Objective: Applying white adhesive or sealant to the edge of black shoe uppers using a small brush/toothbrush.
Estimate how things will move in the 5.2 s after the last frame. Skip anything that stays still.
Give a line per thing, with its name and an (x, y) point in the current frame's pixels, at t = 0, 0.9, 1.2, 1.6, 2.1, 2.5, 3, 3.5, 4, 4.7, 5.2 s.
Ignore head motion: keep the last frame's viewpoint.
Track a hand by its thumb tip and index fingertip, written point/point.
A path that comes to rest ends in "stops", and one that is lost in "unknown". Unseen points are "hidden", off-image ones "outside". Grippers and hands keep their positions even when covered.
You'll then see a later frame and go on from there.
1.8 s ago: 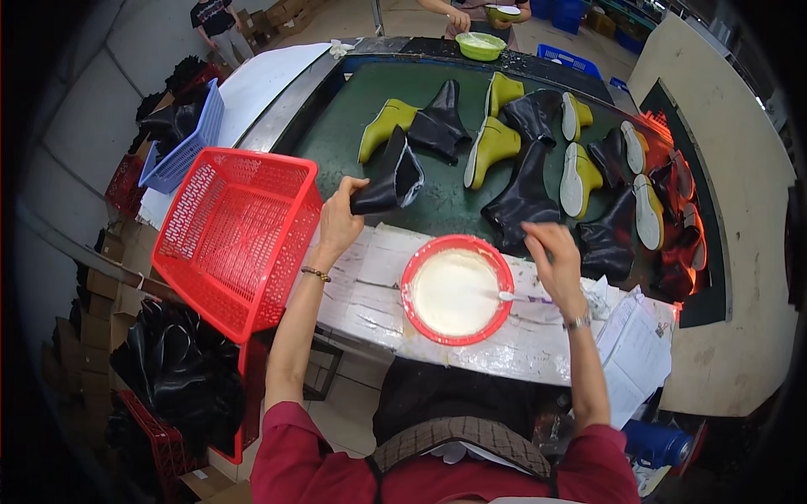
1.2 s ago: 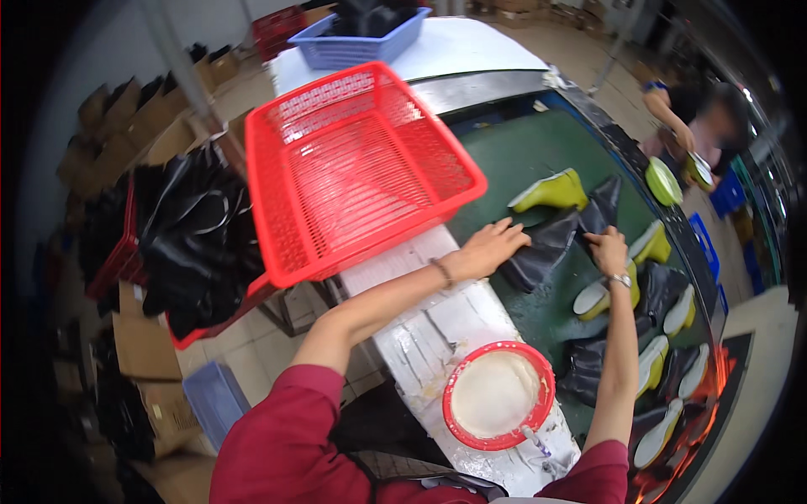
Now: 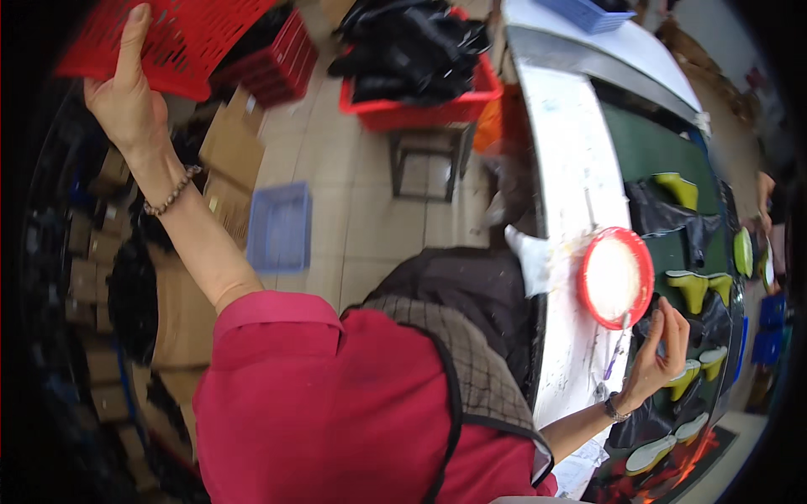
red plastic basket: (170, 38) (307, 214) stops
black shoe upper: hidden hidden hidden (469, 42) (521, 245) (524, 258) (541, 237) (552, 233) (590, 205) (597, 174) (581, 173)
white and purple toothbrush: (617, 346) (617, 346) (617, 346) (617, 346) (617, 346) (617, 346) (619, 317) (627, 283) (616, 281) (607, 311) (622, 324)
left hand: (140, 12)/(125, 6) (278, 141)/(280, 132) (361, 59)/(364, 34) (438, 59)/(432, 53) (555, 177)/(596, 184) (549, 254)/(554, 249) (570, 230)/(570, 227) (587, 242)/(582, 240) (623, 196)/(623, 197) (630, 174)/(639, 143) (521, 167)/(580, 154)
right hand: (660, 314)/(666, 301) (592, 269)/(595, 258) (590, 300)/(594, 292) (594, 302)/(599, 291) (578, 256)/(581, 250) (611, 314)/(620, 309) (620, 333)/(628, 327) (631, 300)/(638, 295) (618, 295)/(628, 290) (611, 317)/(612, 318) (618, 337)/(618, 339)

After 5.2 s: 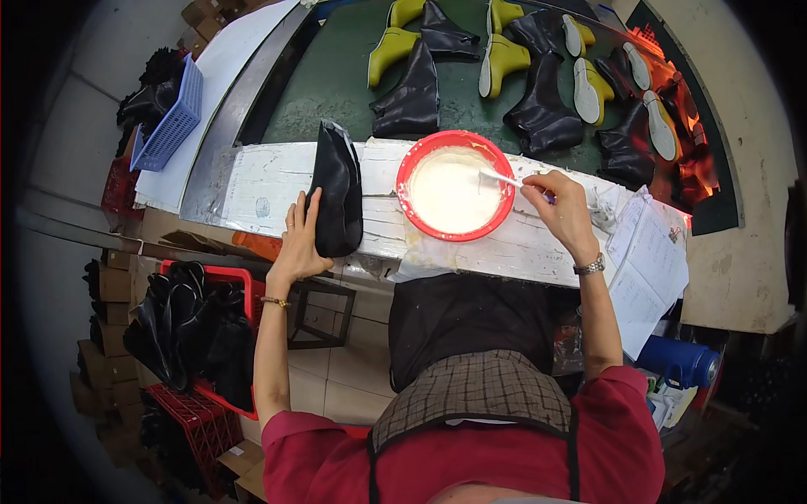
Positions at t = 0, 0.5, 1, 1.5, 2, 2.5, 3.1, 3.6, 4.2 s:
black shoe upper: (337, 192) (346, 171) (425, 199) (406, 146) (361, 134) (377, 208) (390, 211) (419, 218) (455, 236)
white and purple toothbrush: (512, 181) (505, 178) (504, 124) (472, 206) (486, 178) (458, 151) (461, 150) (479, 154) (436, 146)
left hand: (324, 258)/(316, 192) (333, 236)/(327, 196) (383, 265)/(367, 230) (392, 207)/(360, 163) (326, 193)/(323, 164) (310, 242)/(313, 230) (318, 247)/(329, 226) (339, 246)/(353, 230) (381, 259)/(398, 232)
right hand: (525, 193)/(528, 189) (520, 190)/(519, 182) (524, 138)/(524, 127) (494, 211)/(494, 196) (498, 180)/(499, 175) (489, 156)/(486, 140) (489, 152)/(486, 140) (501, 157)/(497, 146) (465, 144)/(458, 134)

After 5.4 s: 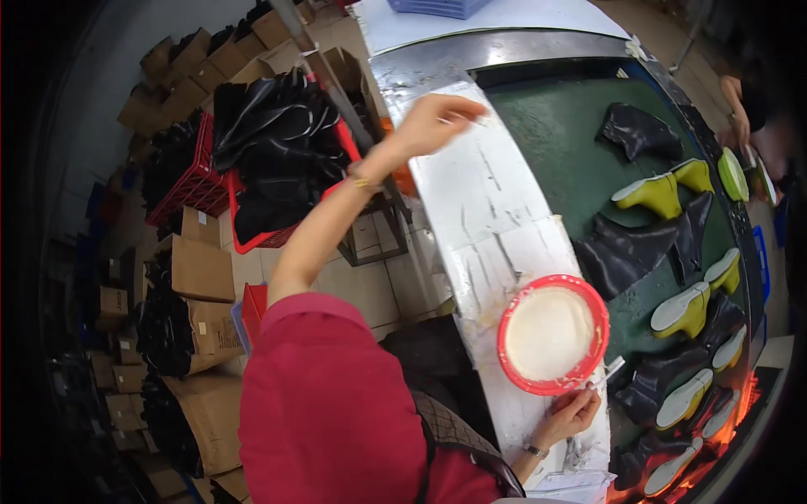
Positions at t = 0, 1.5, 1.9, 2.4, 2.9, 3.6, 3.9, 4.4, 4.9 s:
white and purple toothbrush: (603, 377) (607, 372) (595, 365) (565, 374) (574, 379) (566, 341) (583, 346) (576, 361) (575, 346)
black shoe upper: hidden (291, 179) (389, 168) (482, 216) (483, 222) (506, 287) (516, 229) (504, 219) (535, 277)
left hand: (464, 120)/(482, 109) (263, 169)/(247, 165) (372, 170)/(380, 163) (521, 226)/(547, 181) (501, 209)/(511, 205) (541, 263)/(547, 254) (543, 222)/(556, 180) (436, 231)/(493, 201) (457, 285)/(508, 265)
right hand: (589, 391)/(583, 388) (593, 385)/(584, 384) (594, 389)/(597, 383) (564, 388)/(569, 386) (574, 394)/(580, 388) (569, 362)/(579, 357) (581, 362)/(588, 356) (580, 379)/(585, 377) (578, 364)/(585, 359)

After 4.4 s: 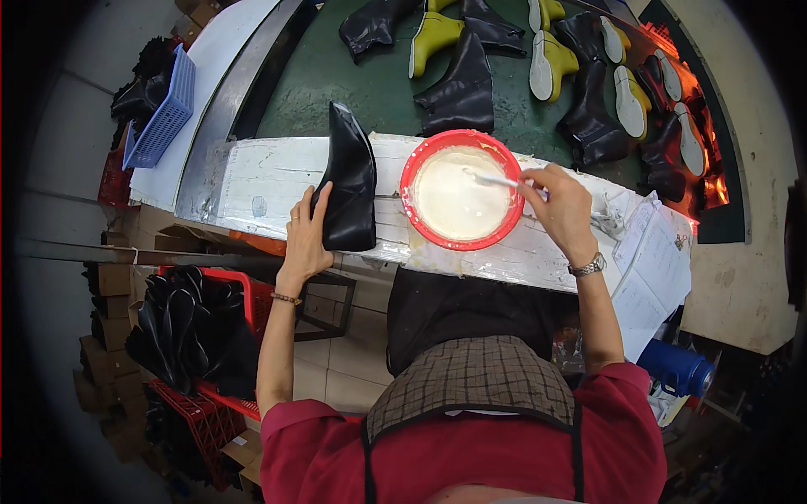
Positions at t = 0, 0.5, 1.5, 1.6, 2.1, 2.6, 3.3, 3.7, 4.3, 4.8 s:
white and purple toothbrush: (504, 181) (478, 176) (490, 190) (487, 202) (497, 178) (517, 187) (502, 172) (467, 160) (445, 157) (424, 171)
black shoe upper: (349, 183) (396, 182) (405, 114) (401, 113) (353, 180) (357, 201) (346, 198) (389, 228) (431, 249) (454, 256)
left hand: (328, 247)/(327, 184) (369, 254)/(367, 201) (389, 167)/(367, 113) (386, 161)/(363, 109) (310, 244)/(323, 218) (291, 267)/(304, 238) (288, 266)/(296, 254) (315, 274)/(334, 244) (347, 279)/(374, 249) (363, 286)/(402, 254)
right hand: (523, 186)/(525, 181) (498, 181)/(498, 172) (512, 197)/(513, 178) (508, 212)/(507, 195) (514, 181)/(517, 174) (527, 189)/(526, 176) (521, 183)/(518, 175) (507, 166)/(504, 152) (480, 161)/(476, 150) (463, 165)/(459, 151)

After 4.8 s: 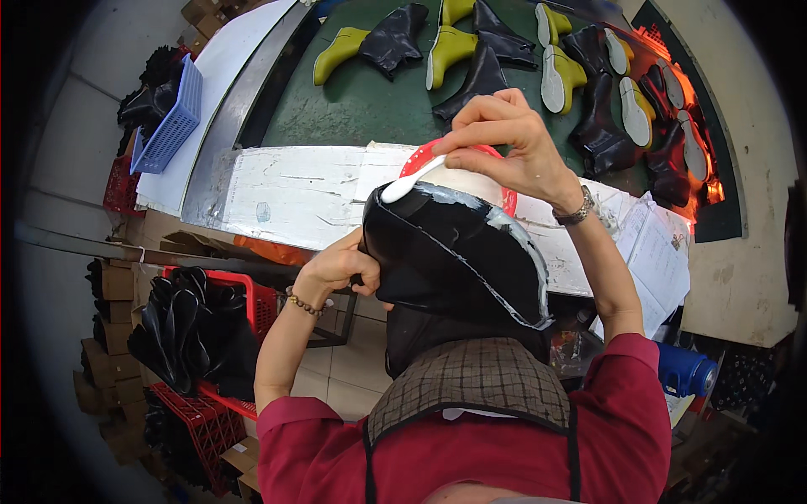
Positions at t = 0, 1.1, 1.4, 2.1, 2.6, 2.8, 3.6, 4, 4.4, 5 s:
white and purple toothbrush: (420, 174) (536, 171) (540, 177) (546, 156) (540, 162) (537, 159) (504, 187) (505, 204) (502, 178) (462, 207)
black shoe upper: (451, 258) (367, 55) (377, 39) (386, 100) stops
black shoe upper: hidden hidden hidden hidden hidden hidden (348, 200) (348, 205) (362, 244) (374, 230)
left hand: (364, 286)/(401, 256) (374, 93)/(371, 87) (379, 73)/(374, 63) (187, 242)/(177, 221) (167, 364)/(161, 366) (148, 372)/(141, 379) (319, 192)/(318, 179) (373, 204)/(336, 147) (362, 223)/(360, 216) (362, 201)/(360, 203)
right hand: (457, 167)/(453, 155) (537, 189)/(536, 185) (535, 197)/(536, 189) (546, 178)/(545, 168) (538, 184)/(541, 172) (531, 181)/(535, 172) (513, 188)/(516, 183) (518, 205)/(521, 195) (518, 187)/(519, 177) (483, 209)/(482, 198)

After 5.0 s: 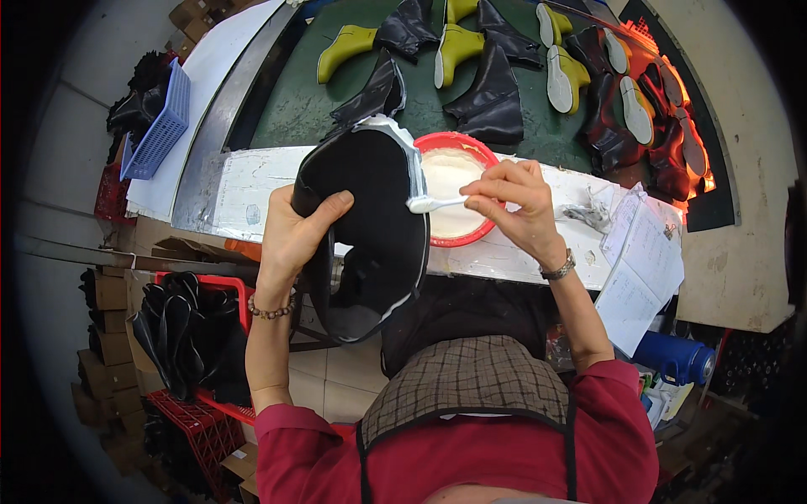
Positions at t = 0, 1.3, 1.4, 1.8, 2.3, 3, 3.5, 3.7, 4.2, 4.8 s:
white and purple toothbrush: (450, 202) (502, 186) (504, 188) (458, 183) (480, 122) (462, 199) (464, 151) (482, 160) (453, 160) (450, 152)
black shoe upper: (362, 227) (339, 194) (332, 189) (371, 177) (395, 187) (381, 140) (382, 164) (346, 170) (379, 218) (407, 233)
left hand: (349, 198)/(347, 200) (333, 252)/(314, 190) (324, 245)/(310, 190) (342, 250)/(337, 197) (361, 257)/(358, 214) (352, 205)/(336, 143) (340, 228)/(334, 172) (329, 237)/(298, 182) (315, 261)/(339, 234) (337, 274)/(366, 228)
right hand: (471, 203)/(470, 191) (515, 191)/(519, 187) (516, 190)/(519, 186) (480, 189)/(480, 178) (499, 135)/(501, 130) (491, 205)/(489, 191) (486, 163)/(487, 156) (498, 165)/(503, 161) (490, 163)/(490, 146) (477, 152)/(476, 141)

